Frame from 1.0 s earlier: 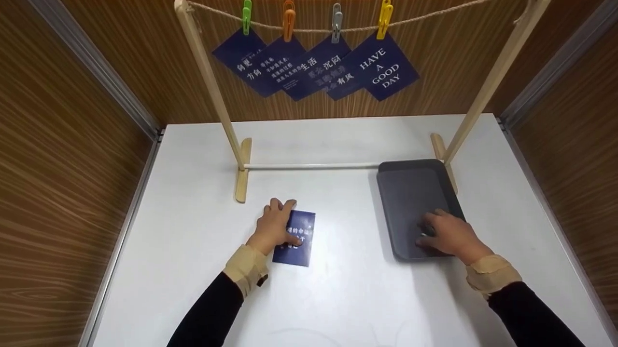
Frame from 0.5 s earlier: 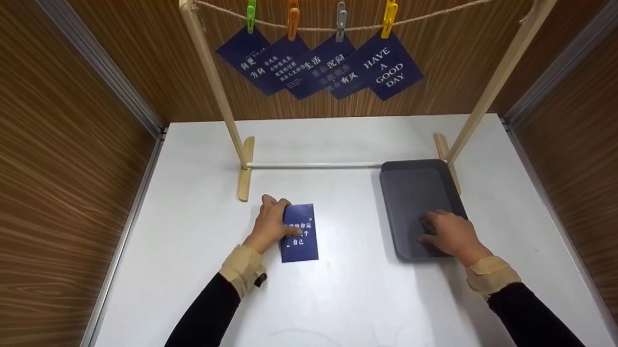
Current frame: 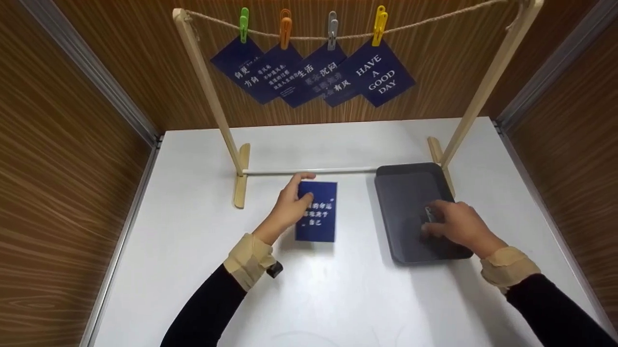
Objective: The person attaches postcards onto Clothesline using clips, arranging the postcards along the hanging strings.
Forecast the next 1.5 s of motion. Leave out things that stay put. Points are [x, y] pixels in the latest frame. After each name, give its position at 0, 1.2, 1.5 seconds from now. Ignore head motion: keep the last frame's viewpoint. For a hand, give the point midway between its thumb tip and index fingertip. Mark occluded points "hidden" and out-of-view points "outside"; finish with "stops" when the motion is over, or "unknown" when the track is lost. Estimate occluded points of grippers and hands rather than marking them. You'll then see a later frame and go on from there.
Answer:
navy postcard with white Chinese text: [317, 211] [424, 87] [430, 75]
light teal clothespin: [430, 215] [461, 5] [449, 4]
left hand: [318, 182] [408, 72] [417, 64]
right hand: [431, 214] outside outside

